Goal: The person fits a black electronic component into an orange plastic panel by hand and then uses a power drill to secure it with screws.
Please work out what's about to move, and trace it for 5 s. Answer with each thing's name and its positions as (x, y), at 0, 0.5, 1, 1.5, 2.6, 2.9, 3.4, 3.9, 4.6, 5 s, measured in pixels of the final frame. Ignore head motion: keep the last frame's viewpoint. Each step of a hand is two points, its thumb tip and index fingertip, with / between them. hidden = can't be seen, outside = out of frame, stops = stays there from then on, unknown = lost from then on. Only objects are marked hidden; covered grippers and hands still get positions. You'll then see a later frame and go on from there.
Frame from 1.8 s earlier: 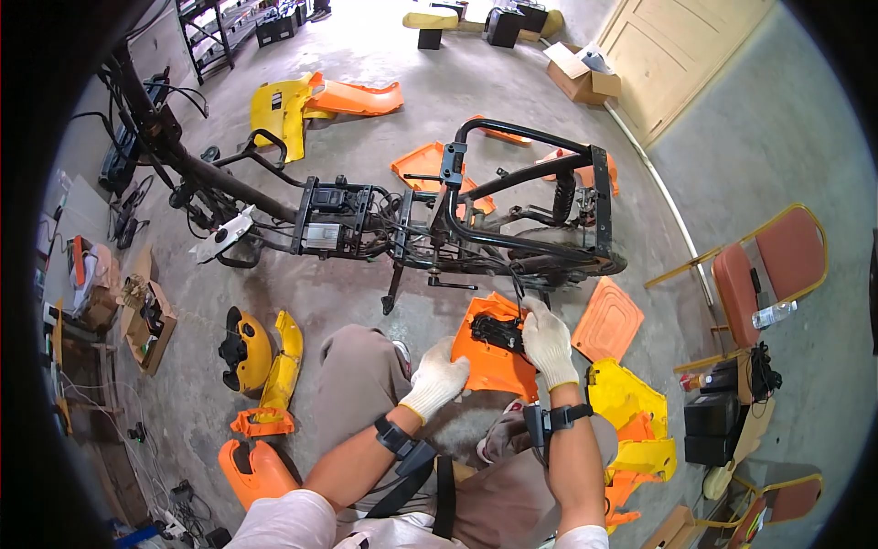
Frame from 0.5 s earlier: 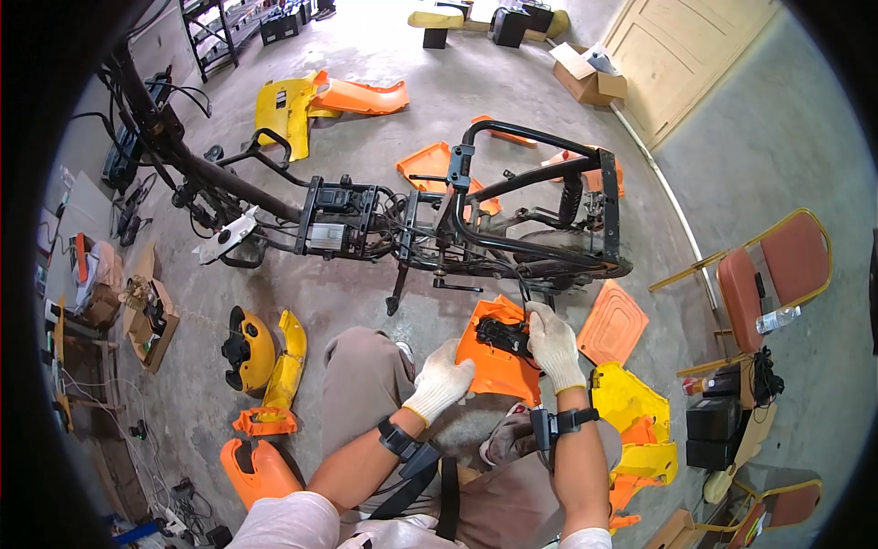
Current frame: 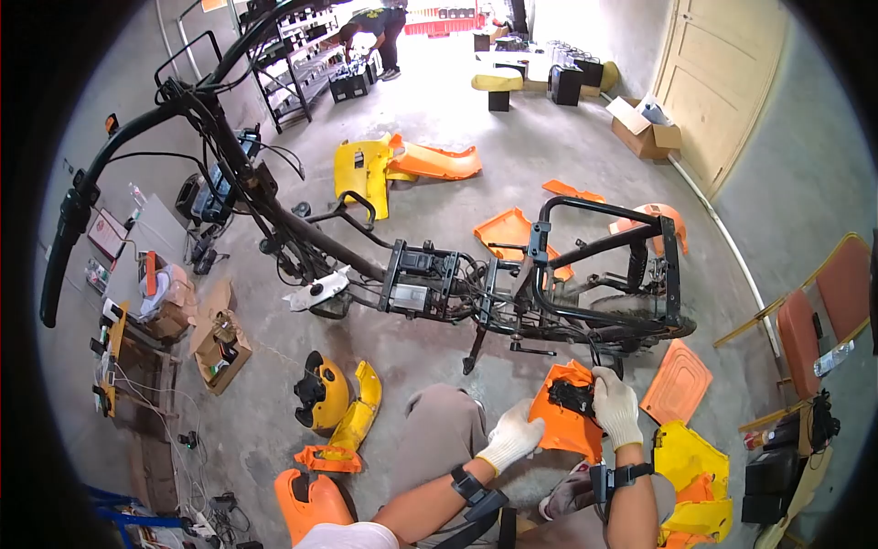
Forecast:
right hand: (600, 380)/(596, 373) (603, 382)/(598, 378) (605, 379)/(603, 375) (602, 379)/(598, 372) (599, 385)/(597, 378) (598, 380)/(596, 377) (601, 381)/(599, 372) (598, 381)/(599, 382) (598, 386)/(604, 391) (598, 388)/(595, 400)

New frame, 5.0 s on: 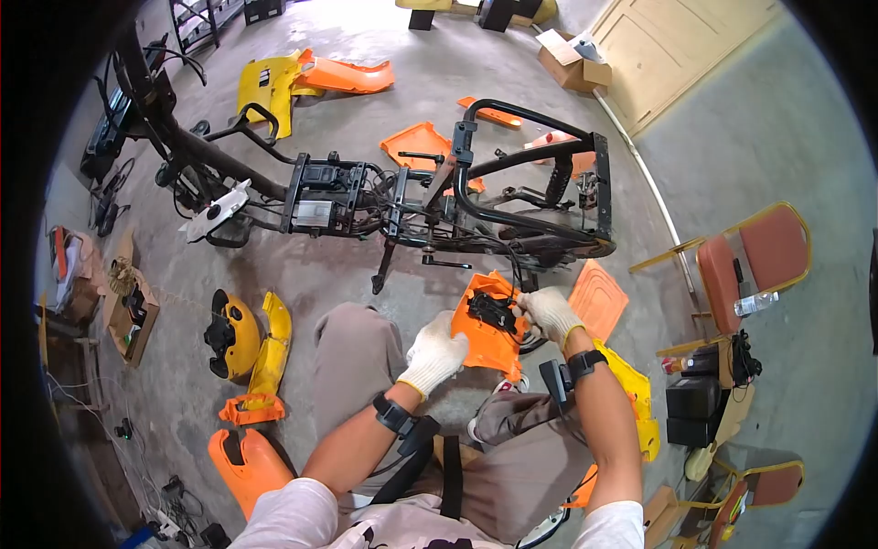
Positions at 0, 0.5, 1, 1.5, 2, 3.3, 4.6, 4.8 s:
black electronic component: (492, 312) (495, 311) (490, 307) (489, 307) (487, 307) (508, 319) stops
left hand: (457, 334)/(458, 317) (456, 333)/(455, 318) (454, 332)/(450, 321) (455, 335)/(451, 322) (452, 335)/(450, 322) (441, 315)/(440, 301) (444, 319)/(442, 306) (456, 329)/(452, 314)
right hand: (522, 301)/(519, 315) (516, 312)/(511, 302) (491, 314)/(491, 306) (488, 315)/(488, 311) (486, 317)/(490, 318) (464, 306)/(466, 297) (464, 312)/(469, 309) (464, 309)/(467, 304)

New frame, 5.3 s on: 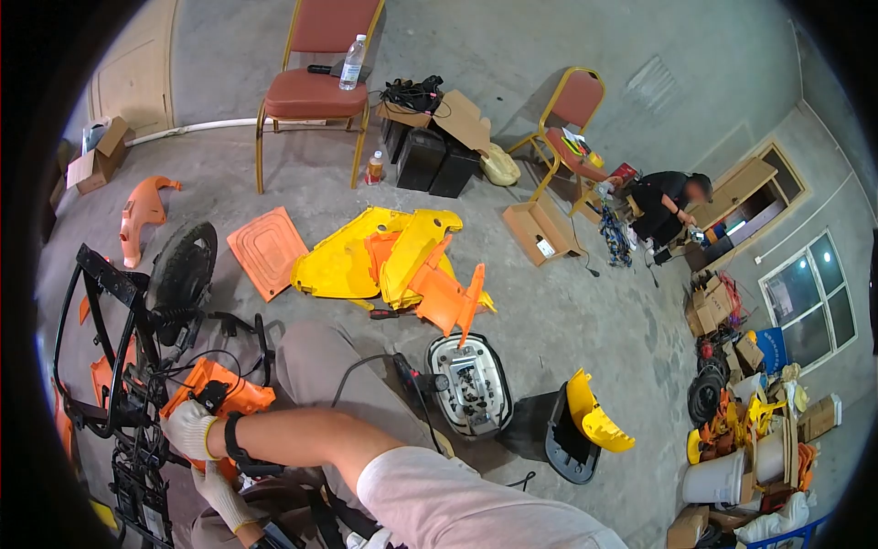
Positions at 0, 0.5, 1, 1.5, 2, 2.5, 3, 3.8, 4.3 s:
black electronic component: (209, 399) (209, 399) (207, 402) (200, 410) (194, 419) (188, 428) (191, 427) (196, 422) (188, 428)
right hand: (186, 443)/(181, 429) (194, 449)/(184, 434) (195, 447)/(187, 437) (202, 441)/(201, 439) (202, 437)/(204, 429) (193, 447)/(201, 429) (204, 436)/(200, 430) (197, 435)/(209, 425) (194, 446)/(205, 451)

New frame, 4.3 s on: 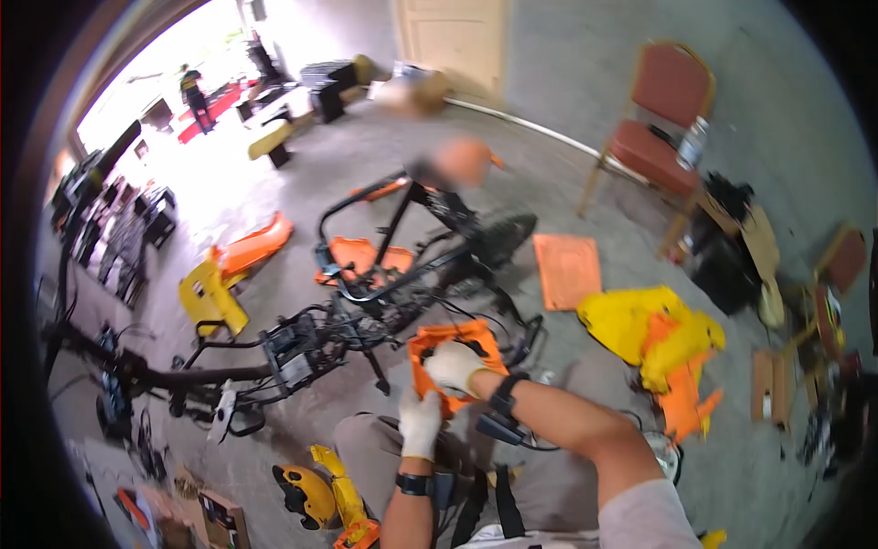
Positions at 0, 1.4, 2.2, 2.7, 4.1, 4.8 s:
black electronic component: (439, 355) (462, 354) (459, 356) (454, 357) (454, 360) (447, 366)
left hand: (432, 391)/(430, 387) (437, 388)/(437, 380) (436, 390)/(435, 381) (432, 388)/(428, 379) (446, 391)/(444, 382) (447, 393)/(449, 388)
right hand: (432, 371)/(435, 381) (617, 341)/(605, 341) (622, 339)/(608, 337) (629, 342)/(618, 339) (674, 442)/(680, 440) (808, 257)/(810, 231)

